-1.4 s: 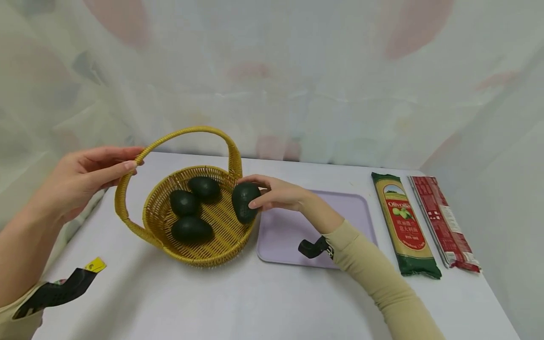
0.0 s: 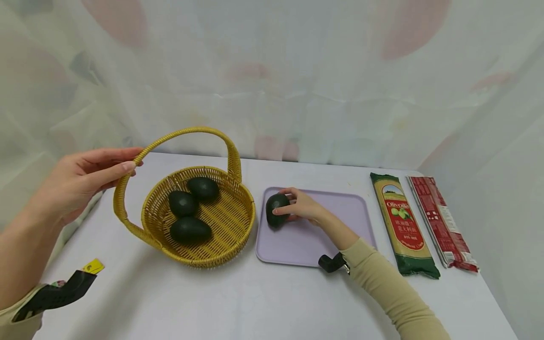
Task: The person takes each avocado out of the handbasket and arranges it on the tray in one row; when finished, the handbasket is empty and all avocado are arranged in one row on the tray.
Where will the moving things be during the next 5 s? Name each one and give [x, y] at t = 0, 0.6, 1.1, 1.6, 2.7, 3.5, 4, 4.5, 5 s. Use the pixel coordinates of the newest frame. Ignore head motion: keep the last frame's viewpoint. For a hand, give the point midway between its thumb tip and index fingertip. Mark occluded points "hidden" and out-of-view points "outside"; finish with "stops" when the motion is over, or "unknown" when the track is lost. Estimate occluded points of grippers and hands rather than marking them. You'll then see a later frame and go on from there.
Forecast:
left hand: [127, 160] [127, 161] [127, 161] [127, 161] [127, 161] [119, 179] [120, 186] stops
right hand: [270, 203] [270, 202] [270, 201] [271, 198] [266, 188] [243, 192] [228, 192] [203, 198] [184, 197]

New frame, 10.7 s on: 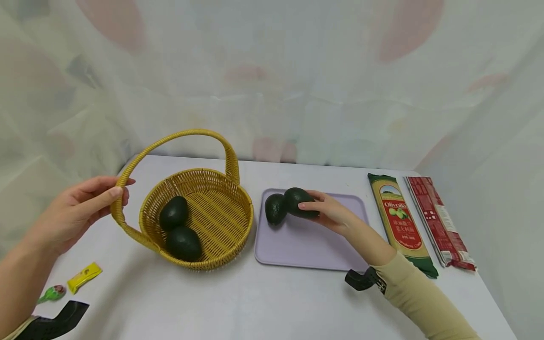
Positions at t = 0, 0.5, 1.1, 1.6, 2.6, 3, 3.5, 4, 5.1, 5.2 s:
dark green avocado: [301, 203] [315, 211] [307, 214] [305, 214] [303, 214] [302, 214] stops
right hand: [295, 200] [305, 206] [301, 207] [300, 208] [300, 207] [300, 208] [302, 206] [307, 197] [271, 197] [266, 197]

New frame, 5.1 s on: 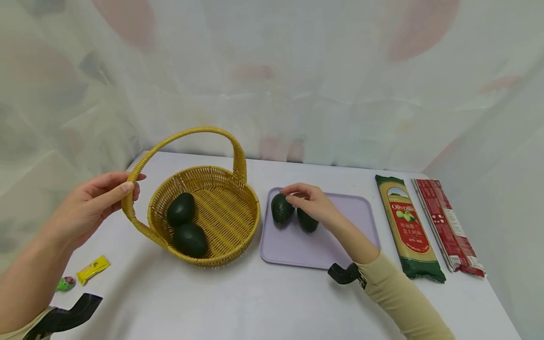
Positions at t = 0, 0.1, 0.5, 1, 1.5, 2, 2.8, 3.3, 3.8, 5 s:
dark green avocado: [190, 240] [190, 240] [190, 240] [190, 240] [190, 240] [190, 240] [191, 241] [193, 237] [197, 234] [212, 227]
right hand: [278, 196] [273, 196] [251, 198] [221, 206] [201, 213] [191, 219] [181, 227] [183, 231] [185, 231] [201, 227]

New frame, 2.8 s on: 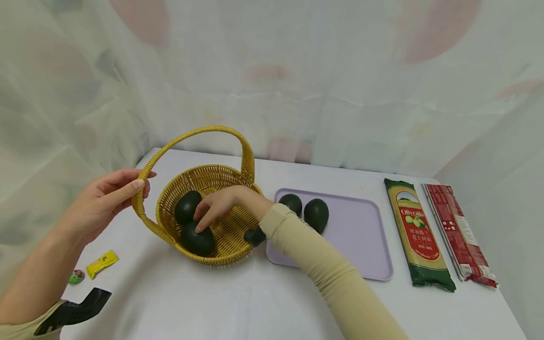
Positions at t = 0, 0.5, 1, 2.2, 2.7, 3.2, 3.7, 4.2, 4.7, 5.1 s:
dark green avocado: [198, 239] [201, 235] [204, 233] [219, 226] [230, 220] [240, 206] [258, 197] [279, 201] [302, 206] [321, 211]
right hand: [188, 225] [190, 229] [193, 229] [208, 225] [220, 218] [233, 202] [254, 192] [275, 197] [300, 202] [319, 207]

